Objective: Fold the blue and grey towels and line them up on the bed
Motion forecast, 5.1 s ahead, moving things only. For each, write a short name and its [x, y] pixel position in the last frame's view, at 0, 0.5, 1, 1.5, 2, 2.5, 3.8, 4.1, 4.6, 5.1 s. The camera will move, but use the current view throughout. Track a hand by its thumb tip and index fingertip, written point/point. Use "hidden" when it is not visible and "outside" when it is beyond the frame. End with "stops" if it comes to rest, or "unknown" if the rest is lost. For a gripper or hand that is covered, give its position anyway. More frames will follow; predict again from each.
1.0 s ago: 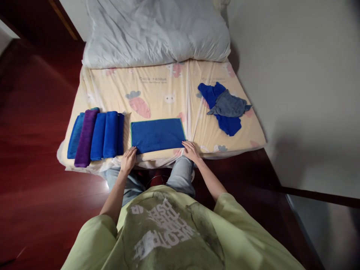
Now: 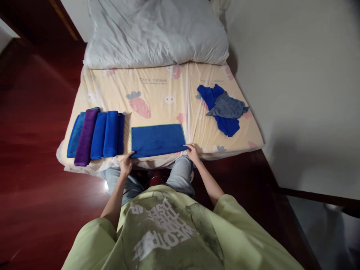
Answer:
left hand: [130, 159]/[134, 152] [131, 151]/[131, 151] [132, 150]/[132, 150] [133, 152]/[135, 149] [136, 156]/[139, 150] [131, 158]/[135, 152] [135, 154]/[138, 147] [131, 153]/[135, 145] [131, 139]/[130, 136] [134, 140]/[135, 136]
right hand: [188, 149]/[183, 145] [187, 143]/[187, 146] [187, 143]/[186, 145] [186, 144]/[185, 142] [187, 149]/[181, 142] [188, 149]/[185, 146] [185, 148]/[181, 142] [187, 145]/[182, 141] [183, 133]/[184, 136] [183, 134]/[181, 130]

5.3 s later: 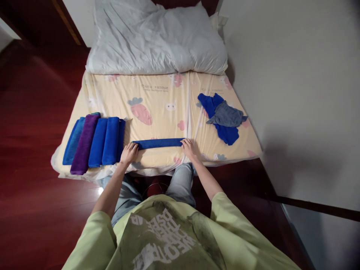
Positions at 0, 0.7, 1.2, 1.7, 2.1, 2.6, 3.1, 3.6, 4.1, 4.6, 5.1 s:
blue towel with green trim: [160, 143] [158, 143] [95, 146] [90, 145] [89, 142] stops
grey towel: [227, 115] [227, 115] [227, 115] [227, 115] [227, 115] [227, 114] [227, 116] [208, 163] [247, 193] [199, 153] [187, 141]
left hand: [138, 149]/[140, 145] [132, 155]/[136, 151] [86, 186]/[84, 175] [87, 180]/[87, 172] [118, 193]/[121, 191] unknown
right hand: [184, 145]/[179, 142] [182, 138]/[178, 138] [106, 115]/[102, 116] [103, 120]/[95, 119] [188, 128]/[188, 121] [208, 121]/[210, 118] [218, 122]/[218, 123] [216, 202]/[214, 203] outside [308, 150]/[307, 148] [298, 146]/[300, 143]

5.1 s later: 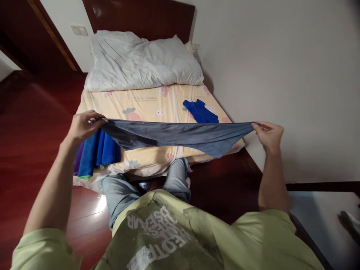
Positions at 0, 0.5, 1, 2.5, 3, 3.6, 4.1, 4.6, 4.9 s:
grey towel: [175, 136] [170, 134] [162, 101] [163, 142] [163, 138] stops
left hand: [101, 117]/[102, 118] [110, 111]/[107, 110] [105, 98]/[102, 95] [127, 130]/[127, 129] [142, 129]/[139, 124] [147, 128]/[144, 123] [138, 138]/[134, 133] [140, 143]/[136, 137] [139, 144]/[136, 138]
right hand: [252, 124]/[253, 122] [232, 116]/[233, 115] [220, 104]/[220, 103] [194, 124]/[194, 123] [187, 122]/[189, 119] [188, 123]/[188, 120] [203, 142]/[204, 141] [195, 137]/[195, 132] [191, 128]/[193, 124]

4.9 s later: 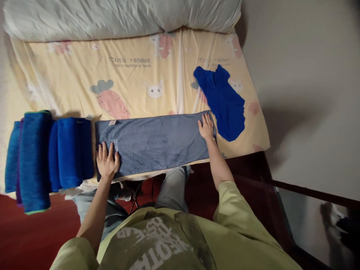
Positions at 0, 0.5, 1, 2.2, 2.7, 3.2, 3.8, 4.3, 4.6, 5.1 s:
grey towel: [156, 144] [156, 145] [157, 146] [159, 145] [159, 144] [161, 144] [161, 145] [169, 152] [159, 144] hidden
left hand: [118, 154]/[112, 143] [118, 141]/[111, 129] [117, 139]/[109, 127] [160, 119]/[161, 118] [162, 117]/[161, 116] [160, 114]/[161, 113] [160, 111]/[161, 110] [128, 64]/[121, 64] unknown
right hand: [200, 122]/[202, 115] [202, 126]/[207, 117] [211, 137]/[213, 130] [168, 170]/[167, 171] [168, 169]/[167, 169] [168, 171]/[166, 172] [171, 175]/[168, 176] [225, 183]/[213, 181] unknown

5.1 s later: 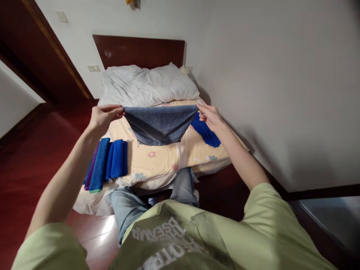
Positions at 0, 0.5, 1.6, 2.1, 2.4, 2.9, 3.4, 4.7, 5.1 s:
grey towel: [160, 124] [161, 143] [158, 150] [158, 151] [158, 152] [158, 154] [158, 150] stops
left hand: [124, 110]/[121, 108] [126, 126]/[126, 123] [142, 168]/[141, 168] [140, 168]/[140, 171] [141, 152]/[140, 155] [140, 138]/[140, 139] [152, 141]/[151, 138] [150, 172]/[151, 163] [143, 171]/[148, 167]
right hand: [195, 102]/[199, 109] [191, 115]/[197, 118] [176, 160]/[178, 165] [176, 157]/[178, 160] [169, 143]/[172, 146] [169, 135]/[169, 137] [162, 138]/[162, 136] [172, 163]/[168, 158] [179, 164]/[172, 161]

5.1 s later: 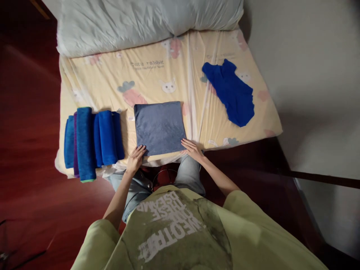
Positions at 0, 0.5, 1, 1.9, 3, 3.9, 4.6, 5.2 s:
grey towel: [160, 128] [160, 133] [160, 130] [160, 129] [160, 129] [161, 137] stops
left hand: [141, 156]/[148, 150] [139, 162]/[146, 154] [137, 150]/[139, 149] [138, 147]/[140, 148] [146, 155]/[147, 145] [139, 162]/[145, 152] [137, 151]/[136, 148] [138, 152]/[137, 151]
right hand: [187, 148]/[179, 143] [190, 152]/[181, 147] [187, 142]/[186, 141] [185, 137]/[185, 139] [184, 147]/[179, 142] [189, 152]/[180, 145] [188, 142]/[187, 142] [186, 142]/[186, 144]

